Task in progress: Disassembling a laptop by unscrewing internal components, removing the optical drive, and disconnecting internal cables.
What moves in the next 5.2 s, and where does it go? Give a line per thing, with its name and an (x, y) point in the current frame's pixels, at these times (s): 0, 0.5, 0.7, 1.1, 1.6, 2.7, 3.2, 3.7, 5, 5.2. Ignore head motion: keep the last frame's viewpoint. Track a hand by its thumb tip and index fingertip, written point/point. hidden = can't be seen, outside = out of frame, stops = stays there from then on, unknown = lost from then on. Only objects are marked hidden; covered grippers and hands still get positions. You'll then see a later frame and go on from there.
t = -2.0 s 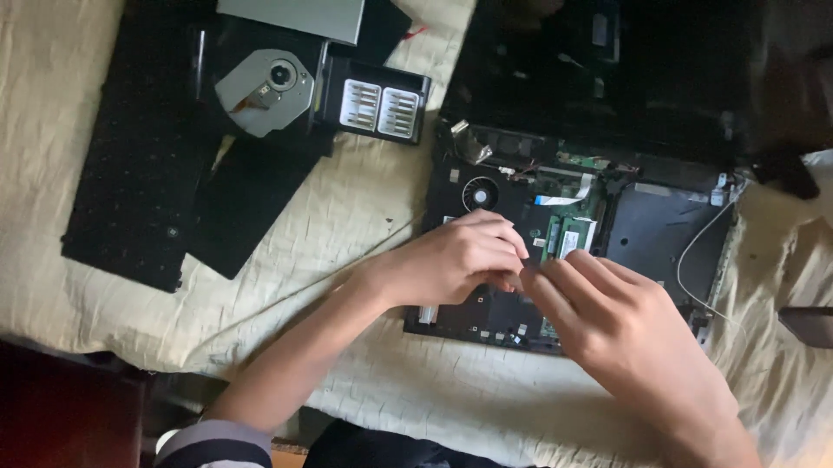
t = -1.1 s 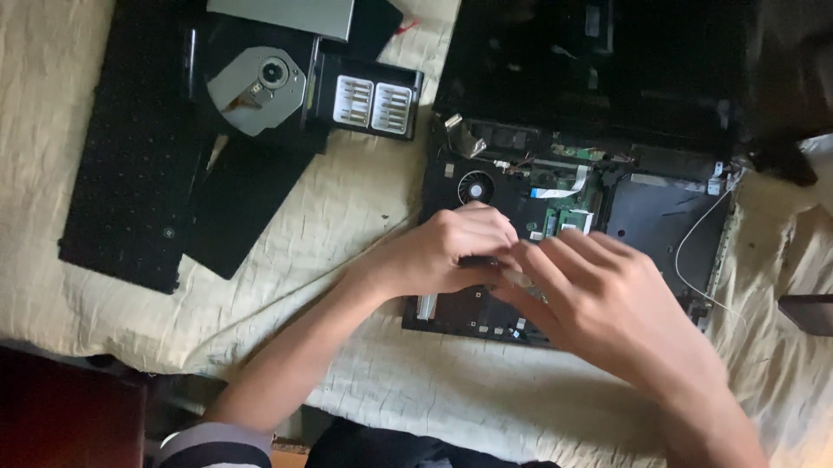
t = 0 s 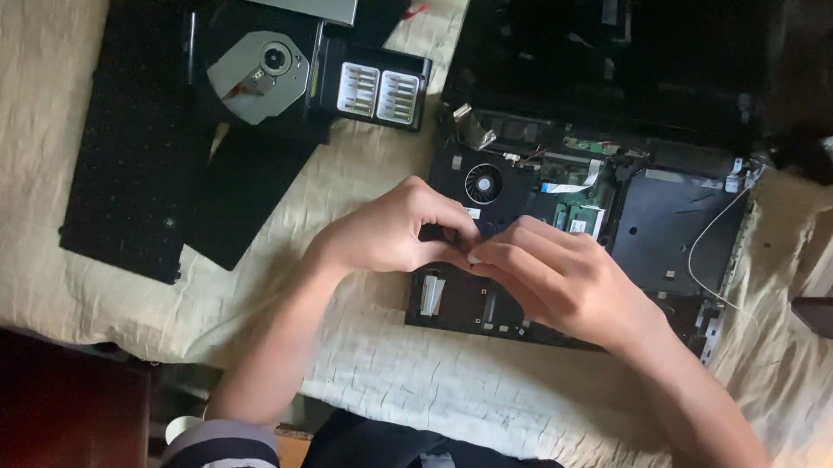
left hand: (456, 266)/(477, 256) (455, 263)/(476, 248) (457, 271)/(479, 252) (447, 269)/(474, 258) (446, 270)/(461, 264) (444, 266)/(475, 251) (461, 277)/(472, 254) (459, 291)/(481, 255) (446, 267)/(466, 269) (460, 290)/(478, 264)
right hand: (483, 265)/(479, 256) (477, 255)/(477, 249) (483, 256)/(476, 247) (451, 270)/(471, 258) (438, 268)/(470, 267) (454, 255)/(471, 239) (454, 262)/(477, 244) (463, 254)/(490, 259) (478, 282)/(461, 260) (460, 260)/(476, 249)

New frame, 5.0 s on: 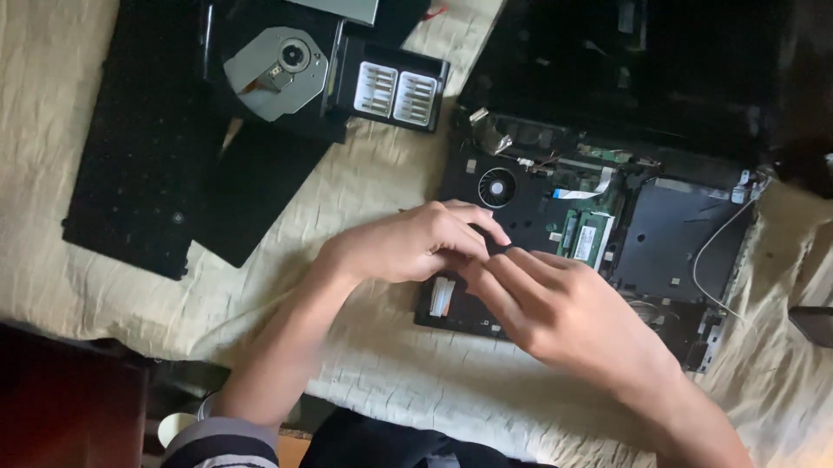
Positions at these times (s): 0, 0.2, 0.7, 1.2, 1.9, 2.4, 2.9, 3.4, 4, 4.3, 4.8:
left hand: (457, 269)/(478, 272) (472, 293)/(491, 268) (465, 266)/(478, 269) (466, 279)/(488, 270) (485, 257)/(500, 234) (483, 258)/(500, 227) (470, 273)/(501, 240) (489, 267)/(503, 237) (474, 268)/(505, 238) (477, 249)/(486, 246) (468, 245)/(485, 243)
right hand: (493, 286)/(478, 264) (475, 263)/(493, 253) (495, 270)/(496, 257) (485, 276)/(482, 263) (506, 247)/(499, 234) (507, 240)/(502, 230) (485, 245)/(499, 259) (505, 234)/(508, 242) (502, 236)/(507, 251) (487, 256)/(499, 240) (494, 263)/(485, 229)

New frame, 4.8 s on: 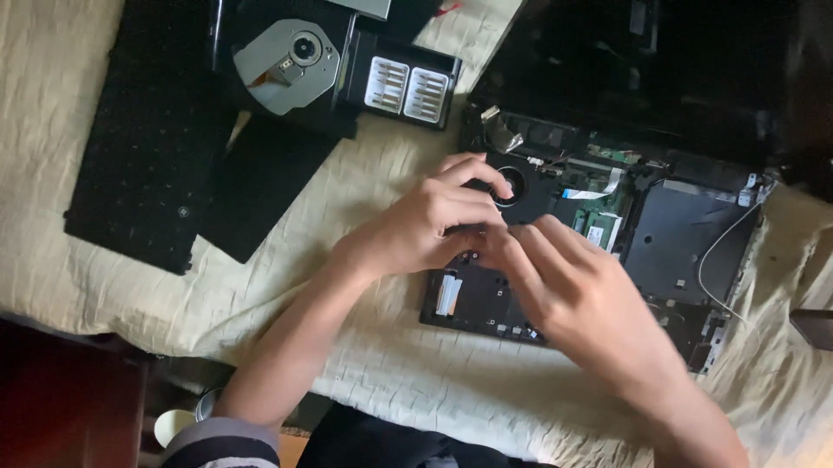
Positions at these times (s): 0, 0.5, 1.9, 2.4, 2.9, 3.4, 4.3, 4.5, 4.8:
white precision screwdriver: hidden hidden hidden (486, 238) (480, 231) (475, 225) (489, 221) (495, 214) (605, 248)
left hand: (475, 240)/(493, 239) (489, 251)/(496, 233) (482, 244)/(502, 243) (480, 263)/(502, 234) (498, 248)/(503, 247) (479, 240)/(486, 244) (495, 244)/(498, 247) (510, 237)/(523, 232) (610, 270)/(588, 284)
right hand: (503, 259)/(496, 225) (488, 232)/(509, 236) (512, 246)/(518, 231) (490, 242)/(506, 248) (496, 249)/(530, 288) (502, 358)/(503, 353) (499, 421)/(512, 432) (556, 390)/(592, 398) (622, 264)/(646, 258)

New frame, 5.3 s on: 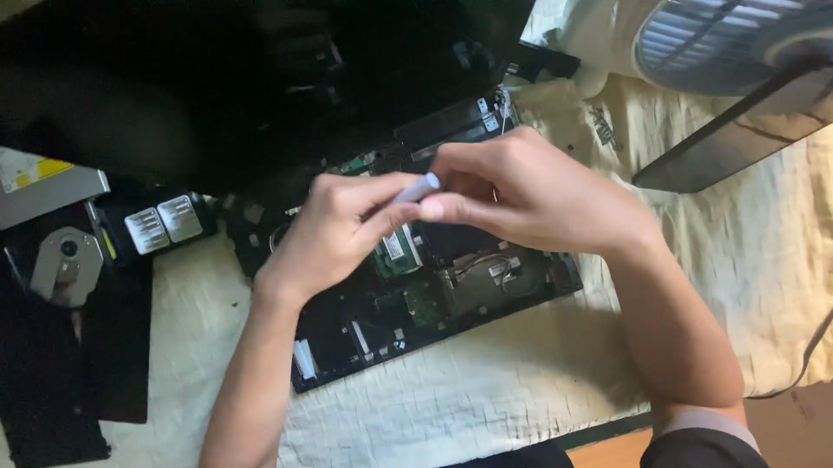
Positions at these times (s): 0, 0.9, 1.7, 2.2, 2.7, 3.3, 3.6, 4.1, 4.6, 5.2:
white precision screwdriver: (415, 192) (436, 184) (473, 245) (463, 300) (449, 296) (450, 311) (458, 310) (448, 248) (451, 238) (444, 240)
left hand: (422, 210)/(433, 181) (386, 199)/(389, 206) (400, 233)/(399, 237) (408, 242)/(402, 241) (399, 235)/(389, 235) (376, 221)/(367, 226) (374, 235)/(359, 229) (370, 235)/(358, 234) stops
right hand: (425, 216)/(443, 208) (469, 183)/(473, 180) (513, 239)/(503, 234) (492, 307)/(471, 295) (462, 299)/(488, 309) (465, 324)/(470, 315) (468, 318)/(473, 311) (452, 250)/(448, 242) (442, 225)/(479, 246) (458, 234)/(461, 236)

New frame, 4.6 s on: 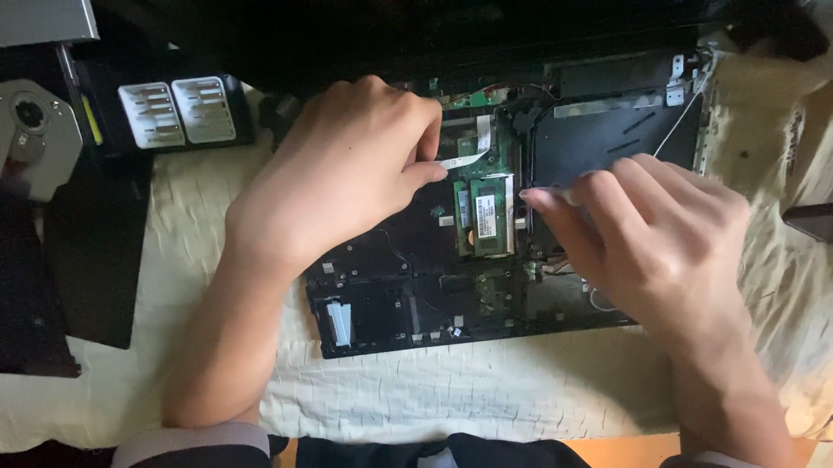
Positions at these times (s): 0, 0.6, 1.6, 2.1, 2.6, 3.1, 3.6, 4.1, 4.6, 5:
white precision screwdriver: (552, 196) (539, 196) (566, 130) (569, 129) (586, 129) (561, 151) (565, 147) (563, 151) (559, 153) (572, 153)
white ribbon cable with blue tip: (471, 159) (471, 159) (471, 159) (483, 128) (491, 132) (492, 133) (486, 139) (488, 131) (489, 131) (483, 146)
left hand: (430, 162)/(411, 156) (434, 161)/(410, 159) (446, 146)/(426, 159) (477, 108)/(473, 121) (482, 118)/(497, 128) (503, 132)/(502, 135) (499, 132)/(495, 138) (504, 140)/(495, 136) (502, 150)/(491, 143) (483, 136)/(483, 124)
right hand: (541, 173)/(595, 219) (559, 190)/(570, 198) (579, 148)/(593, 120) (593, 145)/(610, 127) (617, 153)/(633, 131) (586, 178)/(606, 150) (591, 167)/(607, 141) (583, 176)/(603, 147) (576, 172)/(602, 148) (596, 161)/(613, 140)

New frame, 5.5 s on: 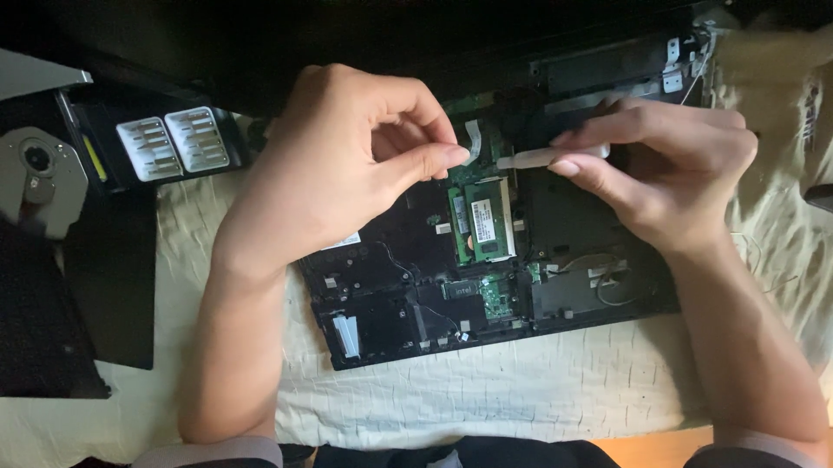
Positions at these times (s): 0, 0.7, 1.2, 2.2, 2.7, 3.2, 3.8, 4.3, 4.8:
white precision screwdriver: (547, 157) (516, 168) (494, 176) (513, 182) (653, 140) (728, 90) (777, 45) (726, 55) hidden
left hand: (466, 154)/(451, 153) (452, 169)/(443, 150) (448, 164)/(434, 152) (445, 155)/(427, 159) (447, 157)/(432, 160) (450, 155)/(443, 148) (445, 151)/(435, 148) (428, 146)/(435, 151) (441, 147)/(438, 149)
right hand: (553, 160)/(575, 147) (480, 201)/(497, 146) (501, 168)/(502, 143) (503, 164)/(520, 159) (691, 103)/(702, 71) (772, 63)/(778, 26) (756, 18)/outside (762, 25)/outside (755, 8)/outside

